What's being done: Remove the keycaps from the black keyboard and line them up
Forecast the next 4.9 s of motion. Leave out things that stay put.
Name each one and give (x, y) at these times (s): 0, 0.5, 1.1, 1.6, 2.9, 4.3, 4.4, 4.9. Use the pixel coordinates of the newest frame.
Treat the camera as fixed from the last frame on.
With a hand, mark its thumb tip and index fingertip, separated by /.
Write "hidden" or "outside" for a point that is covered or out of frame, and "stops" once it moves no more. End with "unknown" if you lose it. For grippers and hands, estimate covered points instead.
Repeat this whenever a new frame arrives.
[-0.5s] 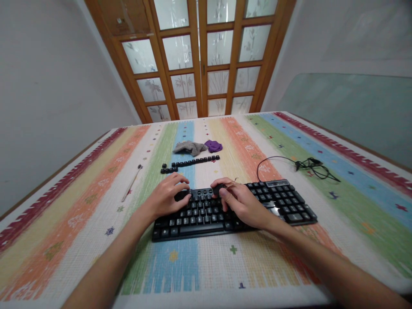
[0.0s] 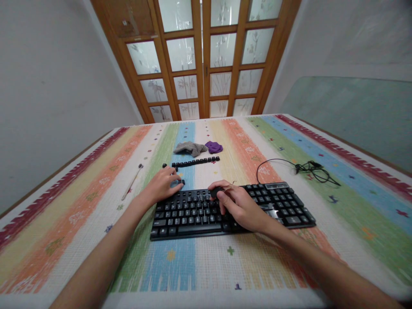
wire keycap puller: (216, 191) (215, 193) (215, 193) (215, 194) (211, 194) (188, 185) (189, 184) (190, 178)
black keycap: (183, 182) (182, 180) (180, 169) stops
left hand: (182, 184)/(180, 184) (181, 182)/(182, 179) (181, 171)/(182, 170) (180, 171)/(181, 170) (186, 188)/(187, 187) (183, 194)/(188, 196) stops
right hand: (217, 193)/(209, 192) (216, 194)/(208, 194) (216, 195)/(208, 196) (216, 196)/(208, 196) (210, 197)/(203, 193) (183, 194)/(189, 196) (183, 192)/(189, 193) (186, 182)/(187, 186)

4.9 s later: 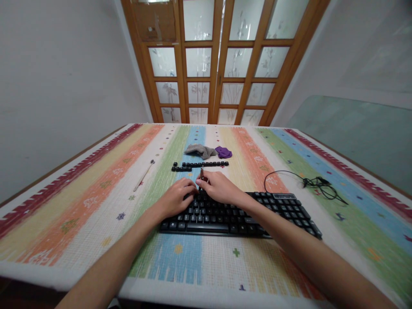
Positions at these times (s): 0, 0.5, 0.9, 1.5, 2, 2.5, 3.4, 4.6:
wire keycap puller: (202, 178) (208, 179) (208, 179) (206, 179) (204, 181) (205, 178) (221, 164) (222, 167)
black keycap: hidden (201, 192) (200, 189) (199, 185) (201, 189) (202, 188) (189, 167) (192, 167)
left hand: (192, 195)/(197, 197) (193, 194)/(199, 196) (200, 196)/(203, 184) (200, 195)/(200, 184) (200, 196)/(200, 187) (201, 195)/(201, 187) (191, 170)/(193, 168) (191, 170)/(195, 168)
right hand: (197, 181)/(197, 185) (204, 175)/(204, 182) (207, 175)/(203, 180) (208, 181)/(200, 183) (207, 186)/(199, 188) (207, 182)/(199, 183) (220, 166)/(214, 166) (220, 172)/(216, 175)

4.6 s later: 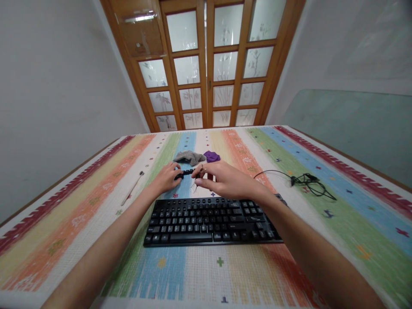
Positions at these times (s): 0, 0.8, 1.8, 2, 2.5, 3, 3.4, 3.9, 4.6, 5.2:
wire keycap puller: (199, 176) (199, 184) (194, 188) (192, 189) (187, 199) (192, 186) (195, 183) (192, 186) (193, 184) (197, 179)
black keycap: hidden hidden hidden hidden hidden hidden (190, 200) (188, 195) (189, 194) (187, 186)
left hand: (180, 178)/(184, 176) (180, 197)/(181, 200) (190, 208)/(190, 205) (190, 208)/(189, 206) (187, 207)/(187, 209) (184, 205)/(189, 207) (185, 205)/(189, 205) (189, 205)/(190, 197) (187, 199)/(188, 191) (183, 189)/(187, 186)
right hand: (196, 182)/(194, 184) (192, 195)/(195, 198) (189, 199)/(190, 201) (188, 197)/(188, 199) (185, 208)/(191, 210) (188, 191)/(191, 194) (191, 186)/(194, 191) (193, 187)/(188, 190) (194, 183)/(191, 185) (196, 177)/(194, 179)

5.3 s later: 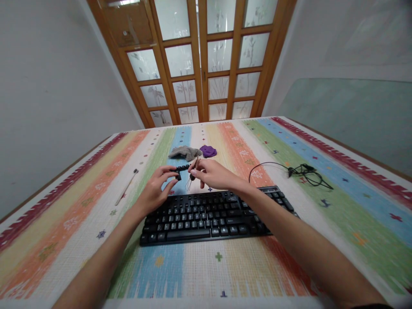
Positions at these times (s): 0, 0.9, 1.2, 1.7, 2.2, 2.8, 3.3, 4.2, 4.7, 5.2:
wire keycap puller: (193, 174) (191, 175) (193, 174) (193, 175) (194, 176) (195, 178) (199, 182) (194, 182) (195, 178) (194, 184)
left hand: (176, 181)/(180, 177) (181, 173)/(182, 173) (181, 173)/(183, 171) (180, 173)/(182, 173) (181, 173)/(183, 173) (178, 177)/(179, 175) (188, 202)/(192, 202) (188, 203)/(194, 202) (193, 201)/(194, 192) (193, 204)/(192, 193)
right hand: (191, 172)/(190, 175) (189, 174)/(187, 176) (190, 172)/(189, 175) (191, 176)/(193, 181) (190, 177)/(190, 180) (192, 183)/(192, 184) (193, 194)/(196, 194) (189, 184)/(195, 194) (193, 180)/(194, 187) (195, 186)/(192, 193)

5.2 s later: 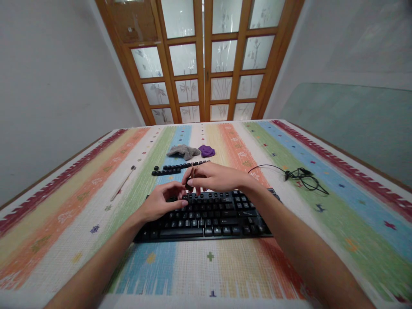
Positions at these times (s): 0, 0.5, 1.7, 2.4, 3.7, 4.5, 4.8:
wire keycap puller: (189, 183) (193, 182) (197, 172) stops
black keycap: (185, 196) (189, 196) (184, 170) stops
left hand: (187, 203)/(188, 192) (187, 201)/(187, 192) (183, 173)/(183, 173) stops
right hand: (190, 185)/(186, 191) (195, 186)/(191, 192) (194, 176)/(197, 181) (196, 175)/(198, 179) (196, 176)/(198, 181) stops

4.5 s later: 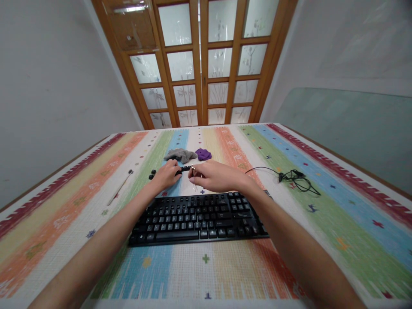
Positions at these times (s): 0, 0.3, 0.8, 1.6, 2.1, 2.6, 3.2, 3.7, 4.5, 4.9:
wire keycap puller: (194, 175) (194, 176) (194, 176) (193, 185) (203, 193) (203, 195) (191, 197) (189, 185) (196, 187) (203, 201)
left hand: (179, 174)/(180, 176) (179, 174)/(179, 176) (177, 174)/(179, 173) (183, 206)/(188, 204) (187, 211)/(193, 205) (189, 212)/(194, 201) (188, 211)/(193, 204) (189, 211)/(191, 199) (190, 211)/(193, 201) (196, 215)/(198, 203)
right hand: (192, 179)/(195, 185) (192, 179)/(195, 186) (192, 180)/(195, 186) (188, 197)/(191, 198) (198, 196)/(201, 199) (197, 197)/(199, 197) (187, 202)/(188, 202) (185, 192)/(187, 195) (192, 187)/(194, 189) (208, 204)/(205, 201)

